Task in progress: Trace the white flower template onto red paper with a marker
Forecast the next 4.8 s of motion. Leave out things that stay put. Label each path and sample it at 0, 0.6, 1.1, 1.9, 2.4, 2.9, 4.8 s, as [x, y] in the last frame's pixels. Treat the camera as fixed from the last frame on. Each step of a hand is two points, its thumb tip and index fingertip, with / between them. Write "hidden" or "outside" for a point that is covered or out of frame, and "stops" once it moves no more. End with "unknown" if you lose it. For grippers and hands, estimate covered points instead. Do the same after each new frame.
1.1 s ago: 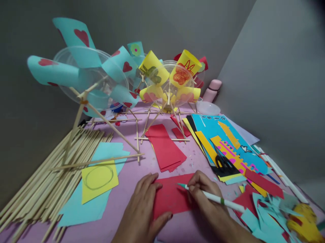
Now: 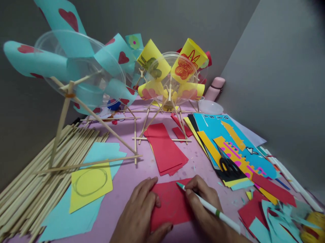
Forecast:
white marker with green tip: [209, 207] [219, 192] [227, 183] outside hidden hidden outside
white flower-shaped template: hidden hidden outside outside [137, 219] [125, 191] [127, 192]
left hand: [168, 219]/[160, 211] [162, 211]/[159, 204] [158, 213]/[159, 189] [148, 211]/[151, 213] outside [123, 204]/[130, 190] unknown
right hand: [189, 190]/[188, 198] [197, 179]/[199, 188] [208, 166]/[209, 169] [203, 226]/[196, 226] unknown

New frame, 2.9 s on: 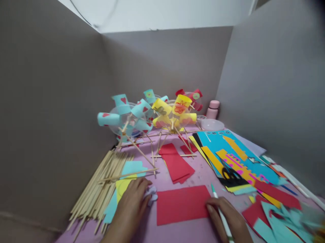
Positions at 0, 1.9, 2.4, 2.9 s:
white marker with green tip: hidden [222, 233] [228, 223] [223, 225]

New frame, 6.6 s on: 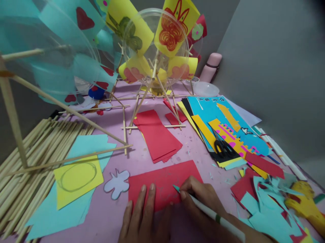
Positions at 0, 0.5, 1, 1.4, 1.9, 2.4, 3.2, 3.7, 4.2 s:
white marker with green tip: [209, 212] [216, 204] [206, 223] [203, 221] [205, 223] [210, 218] [208, 219] [211, 216] [206, 185]
right hand: [182, 191]/[184, 202] [189, 188]/[193, 201] [186, 205]/[184, 215] [184, 205]/[181, 213] [183, 201]/[181, 212] [184, 201]/[188, 212] [185, 201]/[186, 213] [188, 196]/[192, 210] [192, 171]/[187, 165]

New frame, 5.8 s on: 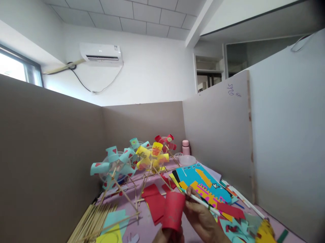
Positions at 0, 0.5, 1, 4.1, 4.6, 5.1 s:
white marker with green tip: [203, 202] [191, 205] [193, 206] [188, 234] [187, 235] [184, 235]
red paper rectangle: [174, 211] [166, 215] [171, 220] [169, 237] stops
right hand: [185, 204]/[190, 197] [180, 201]/[180, 198] [178, 206]/[181, 203] [176, 224]/[182, 242] [174, 225]/[182, 242] [172, 226]/outside

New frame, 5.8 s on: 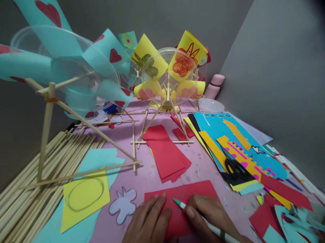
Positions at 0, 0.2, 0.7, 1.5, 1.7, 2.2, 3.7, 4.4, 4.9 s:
white marker with green tip: [210, 227] [210, 226] [227, 218] [220, 223] [220, 223] [217, 224] [214, 227] [220, 223] [226, 219]
right hand: [188, 208]/[192, 226] [189, 206]/[194, 225] [199, 194]/[201, 216] [196, 200]/[206, 223] [195, 199]/[207, 222] [191, 201]/[201, 222] [186, 210]/[200, 230] [193, 204]/[199, 228] [198, 198]/[206, 221]

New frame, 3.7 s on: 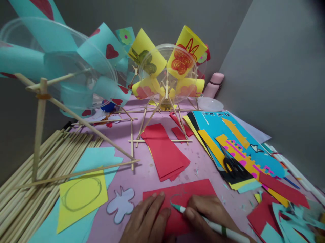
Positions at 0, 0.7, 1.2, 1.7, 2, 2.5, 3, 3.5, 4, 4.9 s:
white marker with green tip: [212, 225] [218, 221] [224, 217] [217, 218] [213, 220] [214, 221] [222, 219] [215, 217] [215, 219] [222, 213]
right hand: [185, 209]/[198, 229] [191, 203]/[197, 226] [196, 196]/[205, 219] [192, 198]/[203, 217] [188, 202]/[200, 222] [187, 205]/[197, 225] [194, 198]/[203, 224] [191, 196]/[202, 217] [190, 202]/[197, 226] [197, 191]/[200, 215]

